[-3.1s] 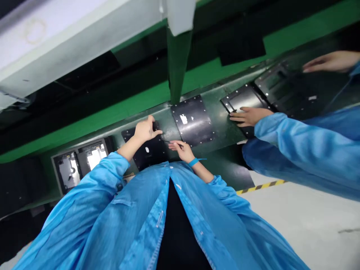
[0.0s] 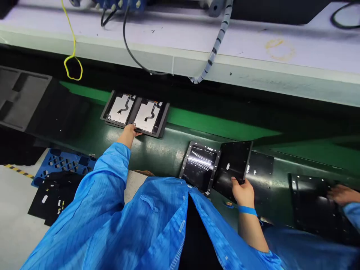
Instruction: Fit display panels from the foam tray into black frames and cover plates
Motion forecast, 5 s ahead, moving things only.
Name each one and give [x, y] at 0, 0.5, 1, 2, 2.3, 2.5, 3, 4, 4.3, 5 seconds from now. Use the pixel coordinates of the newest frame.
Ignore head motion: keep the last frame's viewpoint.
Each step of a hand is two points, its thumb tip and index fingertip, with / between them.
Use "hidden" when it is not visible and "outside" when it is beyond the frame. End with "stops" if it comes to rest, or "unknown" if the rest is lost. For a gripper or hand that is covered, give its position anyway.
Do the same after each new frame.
foam tray with two silver-backed panels: [135, 114] [136, 93] [99, 83] stops
dark two-slot foam tray: [17, 97] [17, 97] hidden hidden hidden [102, 128] [123, 137] stops
black cover plate with small white label: [232, 169] [230, 166] [231, 163] [229, 160] [230, 157] [229, 155] [229, 157] [237, 157] [235, 163] [228, 158]
left hand: [137, 126]/[136, 124] [142, 100]/[138, 103] [172, 159]/[172, 150] unknown
right hand: [232, 178]/[234, 181] [231, 175]/[232, 178] [231, 172]/[230, 173] [231, 168]/[230, 170] [230, 166]/[229, 168] [230, 165]/[229, 166] [230, 165]/[229, 166] [238, 172]/[234, 167] [240, 174]/[236, 171] [229, 170]/[228, 167]

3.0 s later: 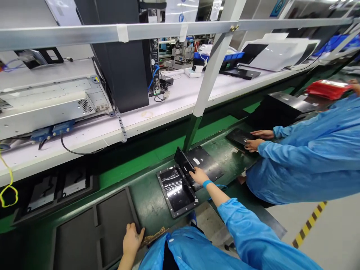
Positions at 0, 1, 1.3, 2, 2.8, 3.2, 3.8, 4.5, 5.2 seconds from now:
black cover plate with small white label: [185, 167] [185, 166] [189, 169] [187, 169] [187, 170] [190, 170] [187, 189] [177, 188] [209, 163]
glossy display panel: [177, 191] [179, 190] hidden hidden [121, 224] [120, 221] stops
left hand: [138, 228]/[136, 230] [171, 185]/[164, 186] unknown
right hand: [190, 172]/[191, 173] [196, 172]/[193, 171] [199, 172]/[197, 172] [193, 175]/[192, 174] [193, 175]/[192, 175] [198, 173]/[196, 172] [197, 187]/[200, 184] [192, 186]/[191, 183] [225, 157]/[221, 156]

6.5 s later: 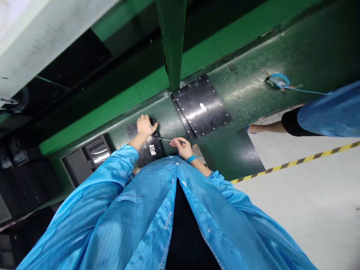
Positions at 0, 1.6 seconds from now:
black cover plate with large white sticker: [147, 144] [160, 141]
left hand: [156, 124]/[149, 119] [103, 168]/[103, 163]
right hand: [174, 139]/[171, 140] [166, 143]/[175, 142]

